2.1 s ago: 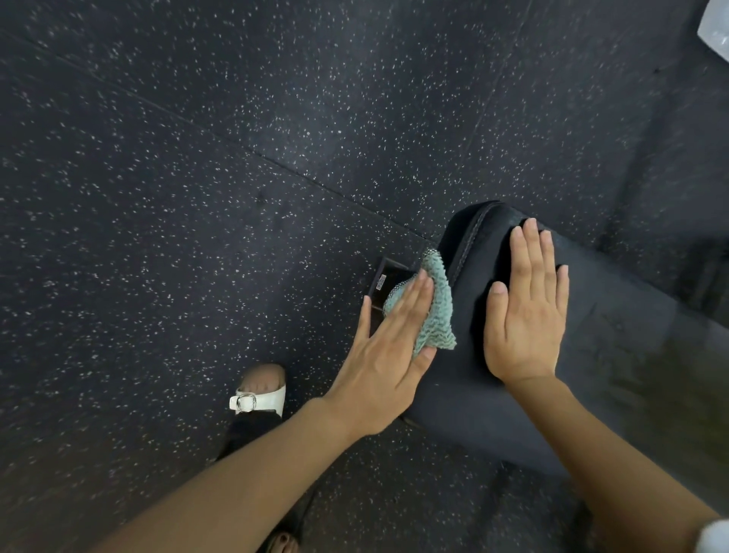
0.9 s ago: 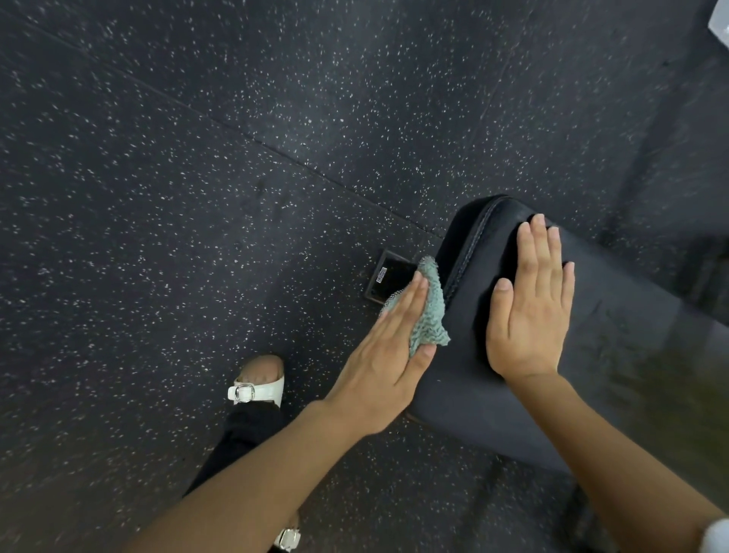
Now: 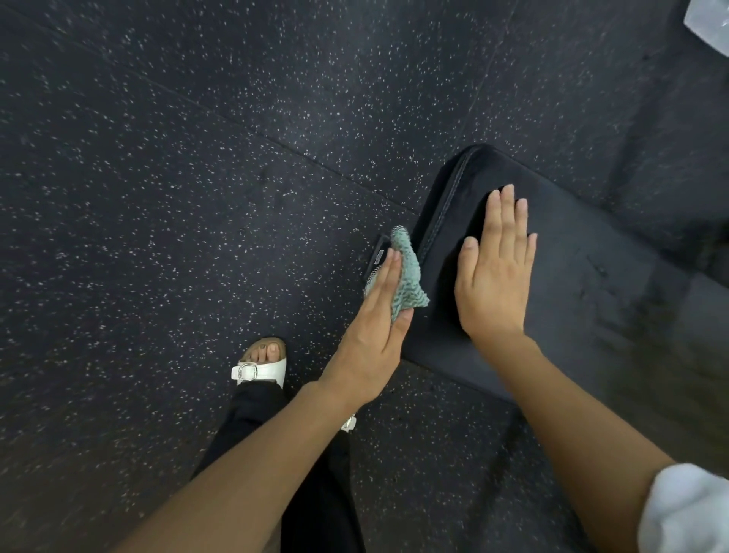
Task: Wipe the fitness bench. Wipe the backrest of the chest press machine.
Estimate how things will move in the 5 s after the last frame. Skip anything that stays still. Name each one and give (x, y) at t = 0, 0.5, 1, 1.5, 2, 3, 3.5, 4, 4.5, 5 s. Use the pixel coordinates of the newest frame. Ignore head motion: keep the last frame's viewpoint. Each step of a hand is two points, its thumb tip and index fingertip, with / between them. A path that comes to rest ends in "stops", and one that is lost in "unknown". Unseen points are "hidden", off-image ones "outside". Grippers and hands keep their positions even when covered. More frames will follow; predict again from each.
green knitted cleaning cloth: (401, 274) (396, 304) (577, 272) hidden hidden hidden hidden hidden hidden hidden
left hand: (408, 304)/(399, 250) (398, 328)/(403, 298) (679, 274)/(702, 207) unknown
right hand: (477, 238)/(499, 194) (433, 340)/(440, 294) (667, 207)/(591, 159) unknown

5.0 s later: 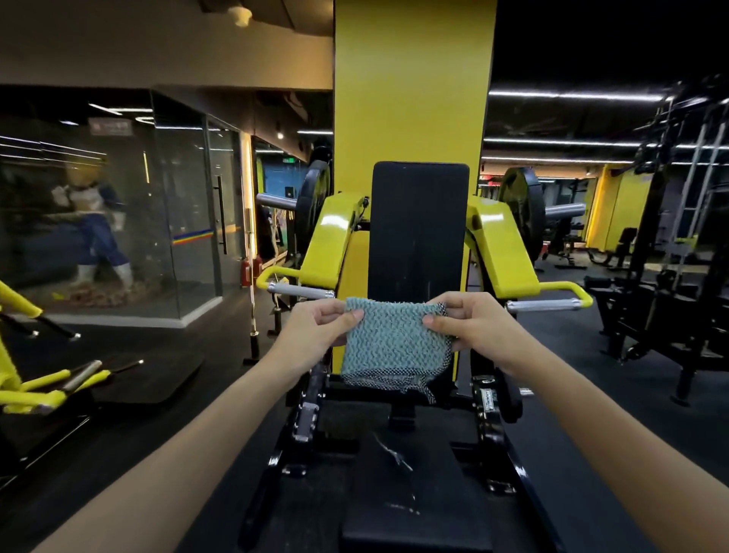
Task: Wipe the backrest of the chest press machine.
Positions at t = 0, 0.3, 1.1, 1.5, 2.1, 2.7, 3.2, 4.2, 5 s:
green knitted cleaning cloth: (395, 343) (383, 281) (391, 226) (387, 206) (390, 181) (393, 180) (409, 177) (405, 174) (442, 174)
left hand: (358, 314)/(366, 316) (360, 264)/(365, 263) (376, 212)/(378, 213) (373, 195)/(374, 195) (380, 172)/(380, 161) (377, 172)/(381, 159) (385, 183)/(380, 157) (386, 195)/(380, 158) (388, 188)/(390, 160)
right hand: (424, 319)/(420, 316) (403, 269)/(400, 267) (403, 214)/(401, 214) (397, 195)/(397, 192) (404, 168)/(405, 158) (378, 182)/(383, 165) (397, 173)/(410, 158) (393, 172)/(402, 157) (433, 175)/(443, 161)

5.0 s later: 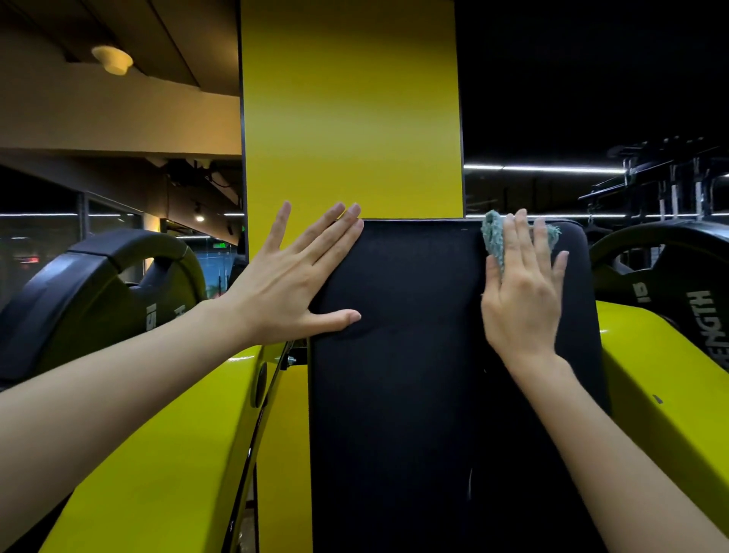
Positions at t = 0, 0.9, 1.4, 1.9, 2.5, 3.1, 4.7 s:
green knitted cleaning cloth: (519, 253) (524, 255) (466, 254) (548, 255) (528, 257) (523, 265) (513, 293)
left hand: (363, 308)/(357, 217) (388, 305)/(388, 220) (392, 305)/(393, 221) (414, 300)/(420, 223) (415, 301)/(422, 224) (451, 301)/(465, 229) (449, 298)/(465, 230)
right hand: (493, 257)/(515, 216) (495, 252)/(508, 211) (440, 264)/(442, 220) (516, 252)/(536, 213) (504, 268)/(507, 224) (495, 281)/(498, 234) (484, 307)/(492, 259)

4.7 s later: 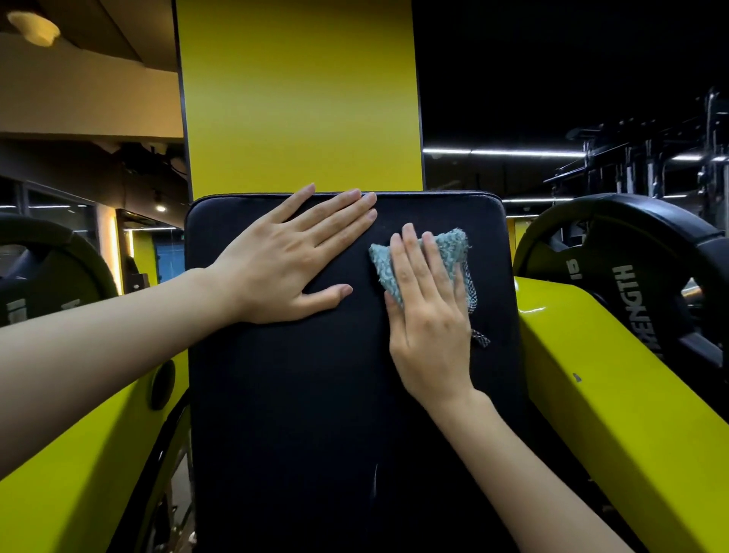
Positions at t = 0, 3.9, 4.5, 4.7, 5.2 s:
green knitted cleaning cloth: (423, 271) (238, 364) (435, 341) (391, 351) (405, 351)
left hand: (352, 279)/(368, 203) (283, 271)/(329, 231) (301, 282)/(340, 234) (303, 281)/(342, 234) (314, 289)/(349, 236)
right hand: (393, 288)/(401, 235) (212, 388)/(208, 334) (410, 347)/(430, 305) (351, 349)/(379, 308) (383, 367)/(388, 319)

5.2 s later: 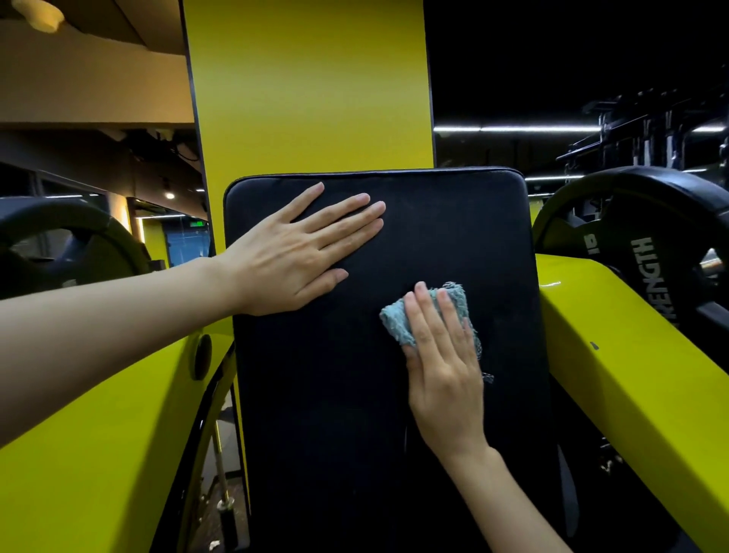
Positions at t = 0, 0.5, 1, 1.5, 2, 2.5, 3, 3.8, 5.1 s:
green knitted cleaning cloth: (431, 322) (511, 313) (438, 367) (500, 309) (515, 366) (517, 289) (516, 337) (516, 396) (512, 405)
left hand: (345, 265)/(376, 214) (360, 276)/(390, 223) (393, 290)/(424, 238) (403, 296)/(434, 244) (414, 301)/(445, 251) (414, 301)/(446, 251) (415, 302)/(446, 250) (415, 303)/(446, 251) (374, 342)/(419, 305)
right hand: (410, 337)/(414, 293) (486, 314)/(509, 282) (415, 382)/(418, 337) (476, 322)/(488, 280) (492, 376)/(502, 333) (504, 304)/(513, 263) (498, 349)/(507, 305) (491, 411)/(506, 367) (486, 404)/(508, 369)

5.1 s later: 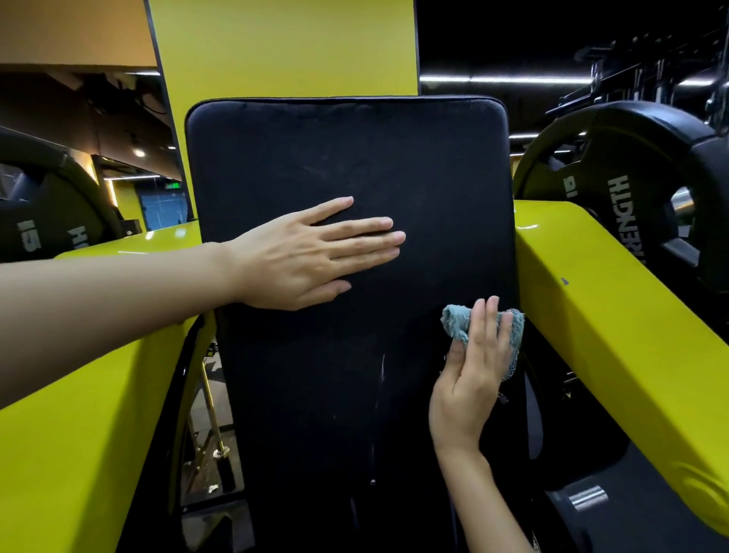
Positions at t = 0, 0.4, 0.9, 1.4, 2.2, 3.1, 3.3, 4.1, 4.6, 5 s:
green knitted cleaning cloth: (485, 335) (317, 348) (438, 343) (300, 365) (264, 378) (366, 365) (284, 392) (463, 372) (340, 411) (459, 376)
left hand: (352, 276)/(397, 240) (339, 283)/(385, 250) (340, 283)/(386, 252) (341, 283)/(387, 253) (342, 283)/(388, 252) (343, 285)/(389, 254) (345, 285)/(390, 254) (353, 291)/(397, 255) (365, 297)/(410, 260) (373, 302)/(415, 263)
right hand: (460, 336)/(483, 304) (290, 361)/(308, 314) (414, 354)/(434, 316) (273, 383)/(286, 337) (235, 396)/(242, 349) (340, 378)/(355, 338) (259, 409)/(266, 364) (442, 391)/(458, 348) (332, 429)/(318, 386) (449, 394)/(448, 353)

